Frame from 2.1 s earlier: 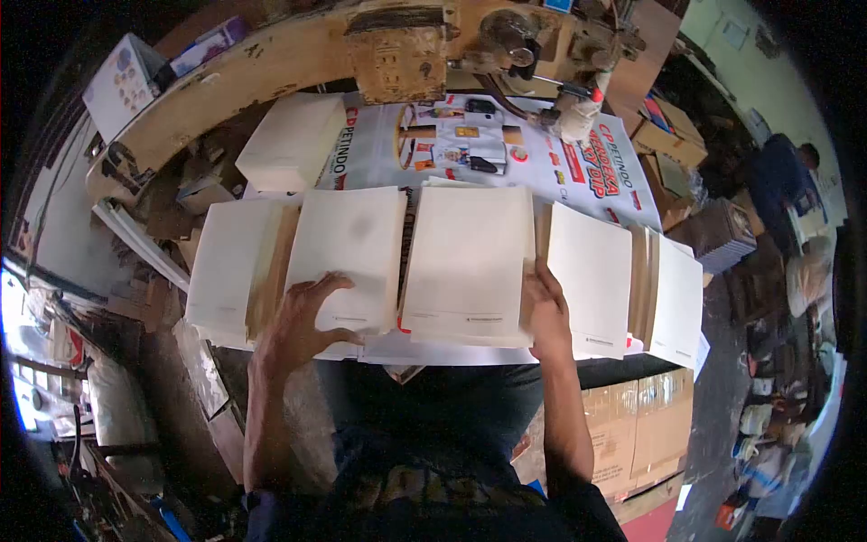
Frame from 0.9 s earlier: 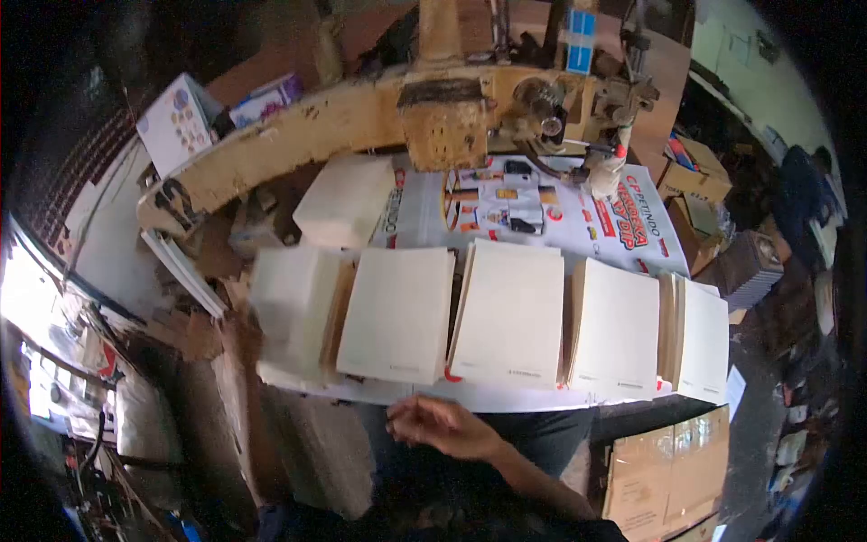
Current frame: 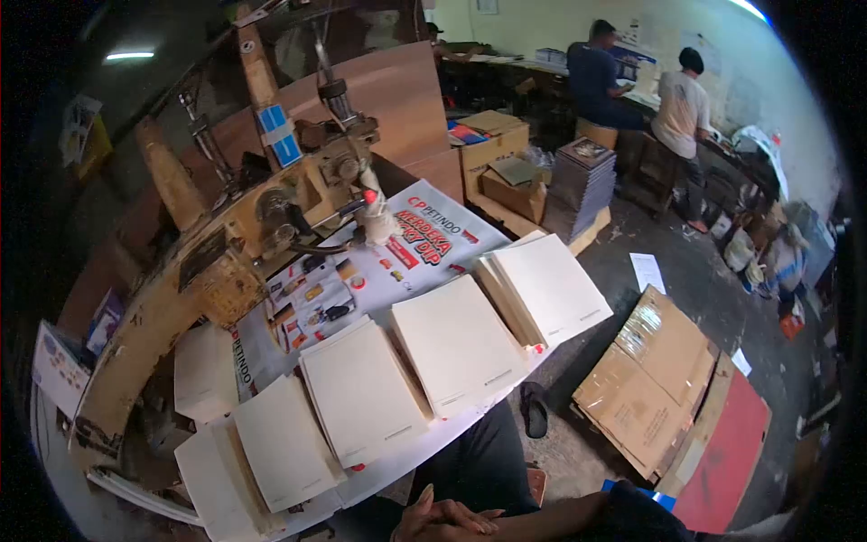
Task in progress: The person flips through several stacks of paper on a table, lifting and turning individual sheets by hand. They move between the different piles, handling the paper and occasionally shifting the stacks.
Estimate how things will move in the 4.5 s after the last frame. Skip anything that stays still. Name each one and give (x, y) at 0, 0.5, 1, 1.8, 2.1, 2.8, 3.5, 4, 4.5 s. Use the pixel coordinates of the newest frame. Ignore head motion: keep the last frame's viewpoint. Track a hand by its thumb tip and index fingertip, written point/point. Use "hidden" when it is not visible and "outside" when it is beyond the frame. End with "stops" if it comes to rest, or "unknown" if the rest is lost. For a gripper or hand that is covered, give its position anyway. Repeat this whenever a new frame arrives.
left hand: (468, 467)/(504, 455) (342, 472)/(363, 433) (420, 532)/(439, 493) (340, 427)/(350, 401) (360, 424)/(371, 402) (379, 431)/(389, 421) (431, 468)/(424, 458) (524, 377)/(498, 360) (421, 376)/(421, 378)
right hand: outside/(357, 536) outside/(357, 514) outside/(338, 527) (415, 500)/(398, 487) (421, 498)/(405, 484) (405, 472)/(393, 457) (495, 483)/(479, 468) (584, 271)/(590, 270) (585, 283)/(584, 270)

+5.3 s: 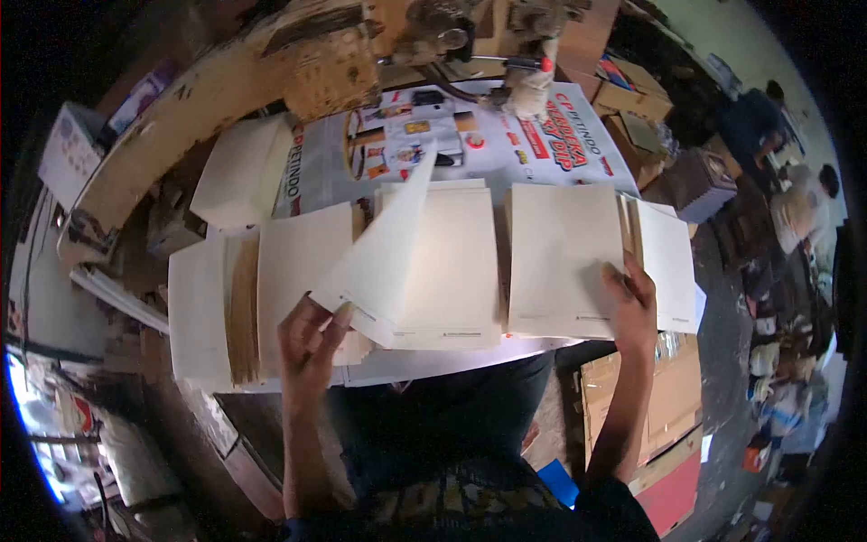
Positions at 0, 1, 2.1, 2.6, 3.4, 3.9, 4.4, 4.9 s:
bunch of cream paper sheets: (566, 260) (358, 273) (712, 306) (696, 275) (581, 276) (452, 266) (381, 272) (203, 293)
left hand: (356, 315)/(350, 300) (224, 320)/(241, 304) (596, 330)/(599, 300) (580, 294)/(567, 297) (472, 335)/(459, 308) (348, 357)/(334, 318) (202, 321)/(215, 304) (168, 319)/(159, 302)
right hand: (604, 268)/(611, 248) (362, 295)/(379, 244) (727, 352)/(734, 343) (728, 300)/(730, 291) (624, 277)/(625, 267) (507, 270)/(516, 242) (407, 283)/(414, 245) (322, 339)/(314, 296)

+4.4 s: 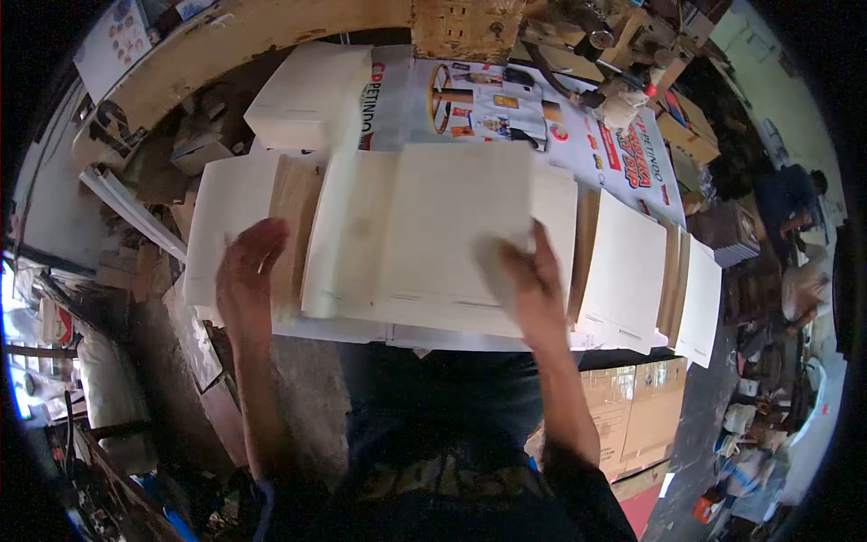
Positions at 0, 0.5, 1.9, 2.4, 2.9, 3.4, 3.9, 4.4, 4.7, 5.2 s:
bunch of cream paper sheets: (458, 233) (237, 213) (228, 228) stops
bunch of cream paper sheets: (699, 301) (699, 301) (673, 295) (618, 268) (520, 248) (366, 219) (587, 272) (731, 341) (690, 322) (618, 276)
left hand: (245, 241)/(264, 225) (190, 233)/(184, 212) (592, 338)/(594, 288) (443, 252)/(437, 242) (352, 278)/(350, 256) (298, 225)/(294, 225) (559, 276)/(543, 235) (649, 333)/(649, 314) (650, 316)/(644, 305) (545, 303)/(538, 287)
right hand: (503, 252)/(513, 216) (410, 291)/(407, 240) (700, 327)/(702, 313) (648, 295)/(660, 280) (563, 272)/(570, 250) (412, 259)/(419, 216) (618, 330)/(622, 290) (744, 380)/(752, 370) (717, 346)/(723, 336) (664, 289)/(665, 281)

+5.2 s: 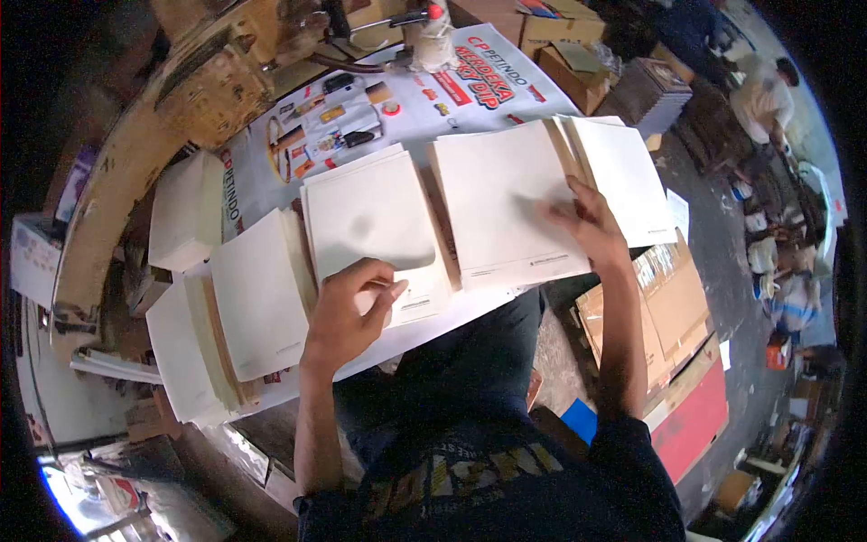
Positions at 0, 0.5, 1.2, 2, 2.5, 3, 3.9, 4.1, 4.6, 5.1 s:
bunch of cream paper sheets: (512, 206) (382, 241) (252, 298) (194, 339) (182, 351) stops
bunch of cream paper sheets: (626, 179) (626, 179) (626, 179) (626, 179) (673, 206) (598, 192) (358, 245) (351, 253) (261, 298) (251, 304)
left hand: (400, 291)/(389, 280) (304, 363)/(281, 328) (211, 330)/(206, 321) (164, 357)/(137, 359) (566, 265)/(561, 245) (451, 276)/(428, 251) (291, 363)/(273, 333) (256, 354)/(246, 335) (212, 345)/(204, 332) (206, 329)/(202, 322)
right hand: (558, 193)/(564, 181) (427, 227)/(440, 198) (281, 303)/(276, 258) (662, 183)/(671, 178) (698, 207)/(700, 205) (623, 219)/(624, 194) (436, 242)/(442, 212) (420, 241)/(425, 221) (280, 311)/(290, 264) (255, 306)/(263, 281)

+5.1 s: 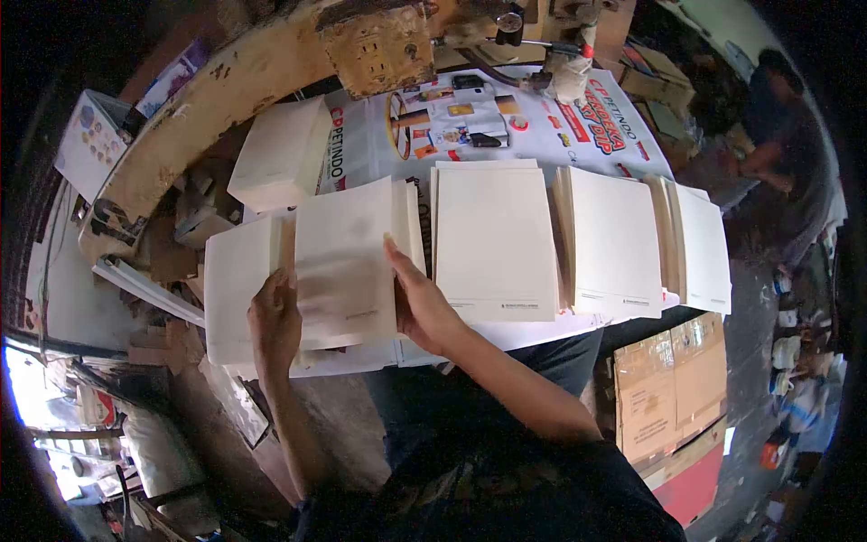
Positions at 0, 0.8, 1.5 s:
bunch of cream paper sheets: (345, 264) (704, 265) (665, 258)
left hand: (292, 275)/(285, 267) (620, 265)/(610, 242) (576, 299)/(564, 263)
right hand: (372, 266)/(375, 245) (730, 306)/(729, 292) (696, 263)/(701, 251)

